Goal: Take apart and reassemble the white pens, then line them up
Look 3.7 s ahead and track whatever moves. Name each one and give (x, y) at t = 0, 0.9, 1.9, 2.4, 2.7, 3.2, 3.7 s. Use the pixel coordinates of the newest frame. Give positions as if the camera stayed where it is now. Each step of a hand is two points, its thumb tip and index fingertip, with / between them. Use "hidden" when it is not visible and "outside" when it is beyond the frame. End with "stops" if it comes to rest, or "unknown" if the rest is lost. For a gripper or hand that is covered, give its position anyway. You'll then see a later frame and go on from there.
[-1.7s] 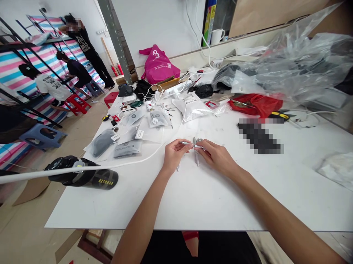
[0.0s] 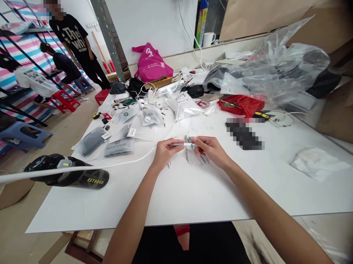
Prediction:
white pen with grey grip: (188, 144) (197, 138) (215, 136) (215, 136) (211, 138) (176, 164) (164, 162)
left hand: (185, 145)/(184, 141) (192, 150)/(188, 145) (174, 141)/(176, 142) (167, 145)/(167, 144) (168, 147)/(167, 147) (167, 148)/(166, 148) (165, 148)/(162, 150)
right hand: (192, 139)/(192, 147) (202, 132)/(201, 139) (234, 119)/(233, 130) (238, 117)/(232, 130) (225, 124)/(211, 130) (175, 177)/(165, 179) (168, 185)/(161, 181)

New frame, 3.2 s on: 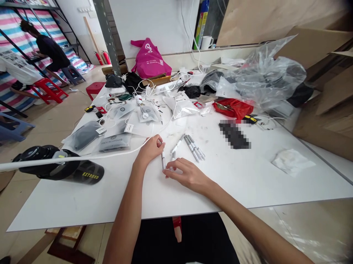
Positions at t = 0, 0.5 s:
white pen with grey grip: (174, 160) (162, 158)
right hand: (173, 172)/(164, 174) (166, 180)/(158, 176)

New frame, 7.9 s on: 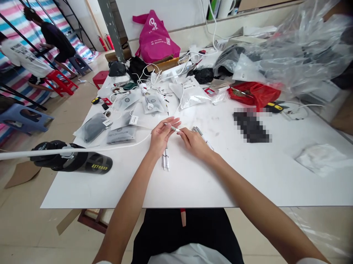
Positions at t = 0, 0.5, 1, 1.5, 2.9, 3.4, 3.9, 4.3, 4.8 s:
white pen with grey grip: (174, 128) (179, 130) (180, 128) (179, 130) (181, 131) (181, 132) (177, 129) (174, 127) (173, 125)
left hand: (172, 124)/(174, 121) (172, 125)/(175, 125) (172, 124)/(175, 122) (170, 124)/(172, 123) (174, 125)/(172, 122) (180, 129)/(175, 127) (174, 124)/(169, 128) (167, 121)/(163, 125) (163, 119)/(160, 124)
right hand: (180, 133)/(178, 137) (183, 133)/(181, 136) (184, 132)/(181, 135) (181, 135)/(181, 134) (181, 133)/(181, 136) (182, 136)/(183, 133) (183, 135)/(184, 131) (186, 132)/(182, 129) (188, 130)/(185, 130)

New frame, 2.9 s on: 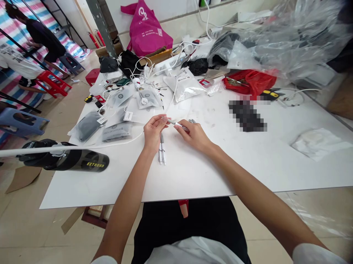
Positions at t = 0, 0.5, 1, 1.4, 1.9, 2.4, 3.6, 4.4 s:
white pen with grey grip: (176, 123) (176, 124) (172, 122) (169, 120) (168, 118) (176, 125) stops
left hand: (168, 117)/(166, 114) (175, 121)/(170, 119) (168, 116)/(164, 121) (161, 114)/(157, 118) (157, 112)/(155, 117) (174, 120)/(172, 121) (174, 122)/(172, 116) (174, 120)/(168, 121)
right hand: (176, 126)/(177, 129) (178, 129)/(179, 126) (179, 127)/(180, 123) (181, 125)/(178, 122) (183, 122)/(181, 122) (177, 128)/(177, 124) (177, 127)/(179, 126) (179, 126)/(178, 124)

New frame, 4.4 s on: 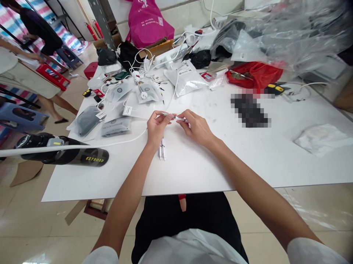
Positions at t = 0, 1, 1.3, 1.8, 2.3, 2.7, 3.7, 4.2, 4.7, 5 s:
white pen with grey grip: (174, 117) (166, 112) (166, 112) (173, 115) (175, 118) (176, 117) (178, 118) (178, 117) (182, 111) (185, 107)
left hand: (174, 114)/(167, 116) (149, 104)/(154, 109) (147, 103)/(153, 109) (168, 110)/(168, 113) (174, 116)/(173, 115) (175, 117)/(173, 113) (167, 111)/(167, 112) (164, 110)/(165, 108) (163, 110)/(164, 110) (167, 112)/(167, 109)
right hand: (179, 121)/(177, 119) (183, 116)/(180, 116) (184, 115)/(180, 115) (179, 120)/(176, 117) (178, 122)/(179, 121) (178, 122)/(178, 120) (178, 120)/(178, 121) (180, 116)/(181, 121) (189, 108)/(186, 112) (195, 101)/(191, 102)

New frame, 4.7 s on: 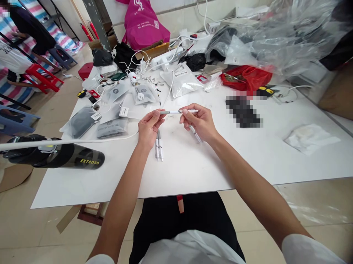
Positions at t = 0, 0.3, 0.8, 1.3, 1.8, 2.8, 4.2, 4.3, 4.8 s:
white pen with grey grip: (160, 146) (160, 146) (160, 146) (160, 146) (160, 146) (160, 146) (160, 146) (151, 154) (145, 160)
white pen with grey grip: (157, 147) (157, 147) (157, 147) (157, 147) (162, 145) (189, 124) (145, 129) (145, 126) (138, 121)
white pen with grey grip: (179, 111) (182, 108) (189, 110) (191, 113) (215, 111) (214, 110) (170, 128) stops
left hand: (160, 111)/(161, 111) (165, 113)/(164, 110) (173, 120)/(172, 114) (174, 122)/(175, 118) (169, 153)/(168, 137) (157, 114)/(161, 116) (138, 115)/(137, 113) (137, 114)/(136, 113) (126, 109)/(129, 105)
right hand: (186, 109)/(183, 112) (192, 102)/(187, 103) (200, 96)/(198, 110) (202, 95)/(189, 103) (229, 88)/(223, 105) (233, 87)/(223, 103) (165, 152)/(159, 141) (160, 157)/(153, 149) (153, 167)/(145, 159)

